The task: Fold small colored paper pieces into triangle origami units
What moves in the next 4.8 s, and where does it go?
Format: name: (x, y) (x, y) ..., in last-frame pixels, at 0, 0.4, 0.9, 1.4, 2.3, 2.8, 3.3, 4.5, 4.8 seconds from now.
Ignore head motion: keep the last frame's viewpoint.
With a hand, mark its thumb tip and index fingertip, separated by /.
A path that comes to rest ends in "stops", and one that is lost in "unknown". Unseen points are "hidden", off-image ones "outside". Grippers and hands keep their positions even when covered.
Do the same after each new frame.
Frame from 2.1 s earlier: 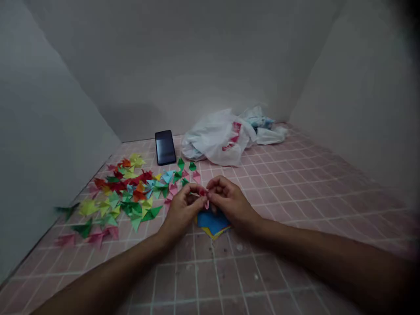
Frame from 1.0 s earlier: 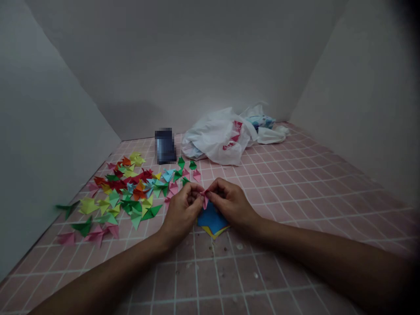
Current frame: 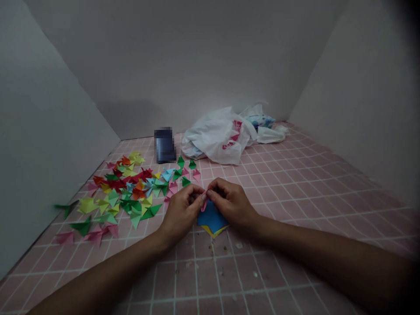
pink origami paper piece: (205, 202) (205, 200) (205, 200) (206, 202) (205, 202) (206, 204) (204, 201) (209, 191) (205, 188)
left hand: (208, 195)/(207, 198) (207, 194)/(205, 198) (207, 193)/(206, 200) (208, 195)/(207, 202) (205, 192)/(203, 198) (205, 193)/(203, 205) (203, 190)/(201, 201) (209, 197)/(203, 193) (203, 192)/(201, 193)
right hand: (208, 192)/(209, 197) (208, 192)/(209, 197) (210, 187)/(211, 197) (209, 189)/(212, 199) (206, 192)/(209, 198) (206, 191)/(212, 200) (206, 192)/(210, 198) (207, 183)/(214, 190) (207, 183)/(213, 193)

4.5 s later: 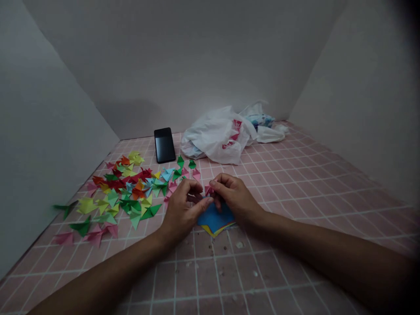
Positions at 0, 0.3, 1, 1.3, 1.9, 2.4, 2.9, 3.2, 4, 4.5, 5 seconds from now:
pink origami paper piece: (209, 191) (205, 188) (203, 189) (203, 188) (200, 186) (206, 194) (206, 195) (207, 191) (208, 190) (209, 184) (203, 186)
left hand: (209, 197)/(203, 193) (203, 192)/(201, 192) (203, 190)/(202, 185) (207, 192)/(201, 189) (203, 189)/(197, 187) (210, 192)/(206, 200) (212, 193)/(205, 202) (206, 190)/(204, 198) (207, 189)/(200, 201) (204, 190)/(200, 186) (203, 188)/(201, 192)
right hand: (207, 182)/(214, 190) (207, 183)/(213, 193) (205, 190)/(206, 192) (204, 194)/(205, 192) (207, 194)/(205, 194) (208, 184)/(212, 193) (207, 186)/(212, 197) (210, 180)/(216, 195) (208, 180)/(218, 194) (211, 174)/(221, 189) (202, 191)/(208, 193)

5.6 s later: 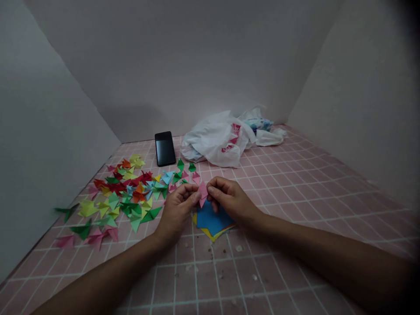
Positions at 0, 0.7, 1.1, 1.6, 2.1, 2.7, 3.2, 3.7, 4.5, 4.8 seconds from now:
pink origami paper piece: (203, 193) (203, 189) (203, 190) (202, 191) (204, 195) (206, 205) (205, 197) (206, 190) (205, 192) (204, 194)
left hand: (203, 192)/(200, 191) (203, 194)/(201, 193) (202, 192)/(201, 194) (201, 194)/(197, 189) (205, 193)/(202, 197) (212, 199)/(205, 205) (209, 197)/(204, 202) (201, 189)/(200, 188) (202, 194)/(200, 191) (209, 201)/(204, 197)

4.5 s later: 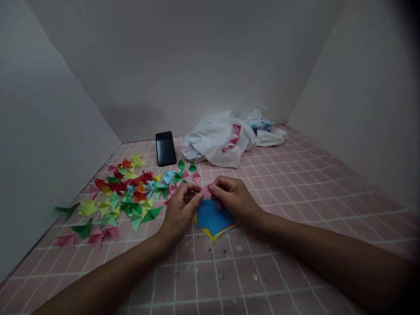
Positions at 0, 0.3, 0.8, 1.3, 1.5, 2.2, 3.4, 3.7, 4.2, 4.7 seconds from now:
left hand: (203, 193)/(201, 191) (210, 201)/(205, 197) (207, 193)/(204, 197) (204, 193)/(201, 189) (205, 195)/(201, 192) (204, 192)/(199, 189) (202, 201)/(202, 204) (203, 201)/(205, 204) (204, 200)/(204, 202) (207, 194)/(199, 197)
right hand: (207, 187)/(213, 197) (207, 188)/(209, 201) (206, 192)/(209, 189) (207, 193)/(208, 197) (206, 191)/(209, 196) (206, 190)/(208, 196) (212, 201)/(208, 194) (211, 200)/(207, 194) (213, 201)/(207, 193) (212, 193)/(209, 189)

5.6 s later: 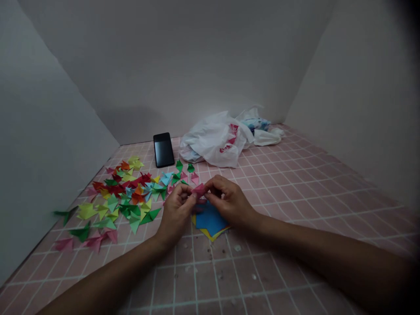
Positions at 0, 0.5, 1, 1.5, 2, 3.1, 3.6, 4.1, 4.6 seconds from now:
pink origami paper piece: (200, 190) (202, 201) (200, 202) (199, 188) (200, 188) (199, 189) (196, 190) (201, 201) (204, 204)
left hand: (202, 192)/(194, 193) (202, 192)/(203, 191) (194, 193)/(201, 185) (203, 191)/(202, 183) (202, 190)/(202, 187) (203, 191)/(200, 189) (198, 189)/(202, 190) (202, 194)/(200, 193) (204, 197)/(204, 197)
right hand: (208, 194)/(204, 195) (209, 196)/(201, 202) (203, 206)/(195, 206) (207, 194)/(204, 197) (205, 192)/(206, 197) (206, 193)/(203, 198) (200, 205)/(191, 205) (202, 192)/(203, 194) (201, 192)/(204, 195)

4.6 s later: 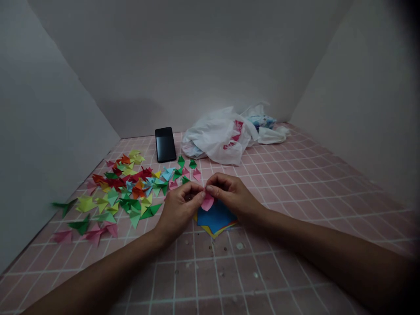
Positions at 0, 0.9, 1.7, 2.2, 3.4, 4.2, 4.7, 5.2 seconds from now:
pink origami paper piece: (207, 201) (207, 202) (205, 201) (205, 202) (211, 209) (207, 203) (209, 204) (193, 185)
left hand: (208, 193)/(207, 194) (207, 193)/(206, 195) (207, 192)/(207, 196) (208, 193)/(207, 197) (212, 204)/(208, 208) (201, 193)/(202, 200) (201, 195)/(202, 202) (195, 183)/(188, 186)
right hand: (205, 188)/(208, 191) (203, 192)/(209, 192) (204, 192)/(210, 193) (206, 192)/(209, 193) (207, 198)/(211, 204) (204, 195)/(209, 193) stops

